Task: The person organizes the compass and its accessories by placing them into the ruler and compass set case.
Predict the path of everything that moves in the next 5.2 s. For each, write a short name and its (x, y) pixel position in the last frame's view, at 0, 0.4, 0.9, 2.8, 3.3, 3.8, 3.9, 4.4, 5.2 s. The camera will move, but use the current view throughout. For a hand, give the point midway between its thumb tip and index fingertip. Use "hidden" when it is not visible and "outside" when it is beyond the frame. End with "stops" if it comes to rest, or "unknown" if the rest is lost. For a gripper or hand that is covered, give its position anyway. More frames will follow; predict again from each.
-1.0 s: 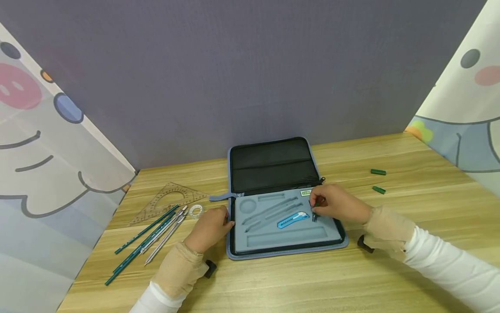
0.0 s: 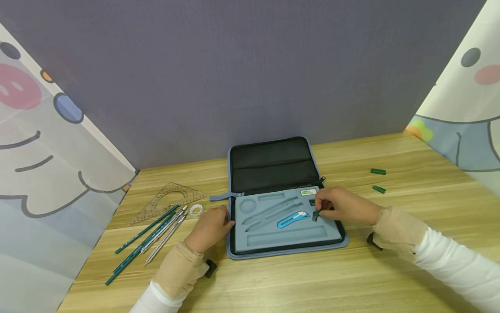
right hand: (324, 215) (325, 215) (323, 217) (333, 206) (361, 184) unknown

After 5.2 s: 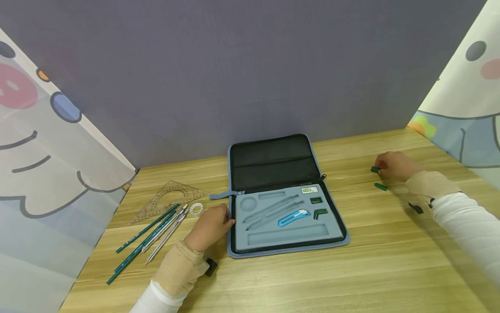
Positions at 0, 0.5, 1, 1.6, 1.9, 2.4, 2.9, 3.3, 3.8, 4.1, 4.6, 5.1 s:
small green tube: (377, 170) (368, 166) (351, 168) (329, 175) (318, 177) (296, 182) (278, 188) (268, 194) (263, 195) stops
right hand: (385, 172) (374, 170) (355, 171) (333, 178) (321, 179) (298, 184) (280, 193) (269, 197) (264, 199) stops

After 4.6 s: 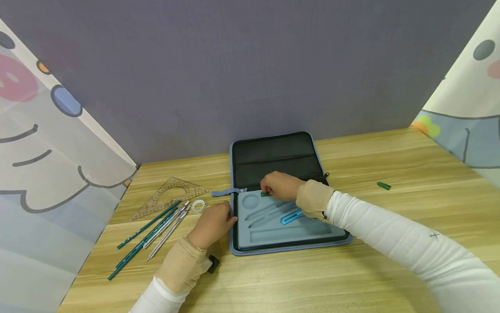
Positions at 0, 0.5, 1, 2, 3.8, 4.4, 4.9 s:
small green tube: (384, 185) (384, 185) (384, 185) hidden (373, 185) (341, 184) (314, 187)
right hand: (267, 195) (267, 195) (271, 192) (345, 176) (380, 189) (347, 187) (320, 190)

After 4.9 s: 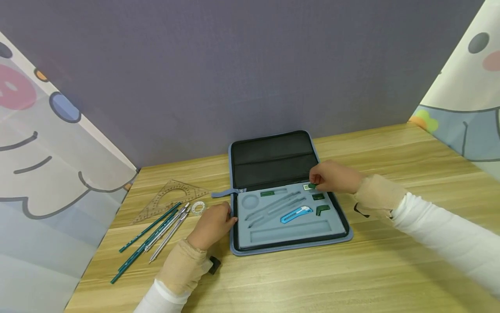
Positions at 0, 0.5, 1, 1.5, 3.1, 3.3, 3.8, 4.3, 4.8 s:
small green tube: (312, 186) (293, 188) (281, 190) stops
left hand: (231, 222) (231, 222) (231, 222) (231, 222) (231, 223) (230, 222) (231, 223) (230, 219) (215, 214)
right hand: (319, 188) (296, 191) (285, 192) (281, 195) (284, 192) (295, 190) (328, 187) (341, 200) (340, 201)

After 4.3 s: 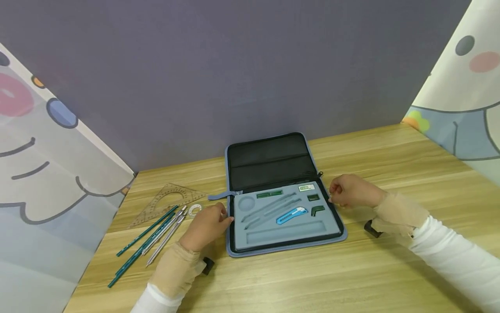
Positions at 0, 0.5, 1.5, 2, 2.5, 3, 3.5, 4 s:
clear tape roll: (195, 210) (195, 210) (197, 210) (197, 210) (199, 210) (214, 203) (230, 200) (244, 202)
left hand: (227, 220) (211, 216) (196, 215) (196, 213) (200, 213) (215, 208) (232, 204) (246, 203)

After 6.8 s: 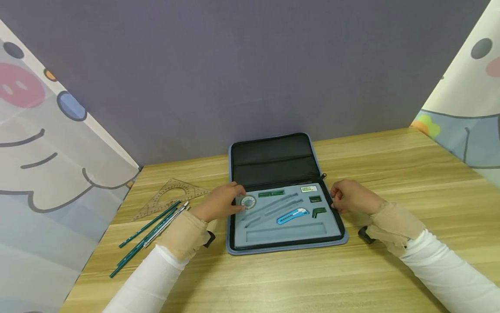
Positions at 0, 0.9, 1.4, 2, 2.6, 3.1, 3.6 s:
left hand: (243, 206) (188, 212) (171, 227) (166, 234) (164, 240) (163, 243) (168, 241)

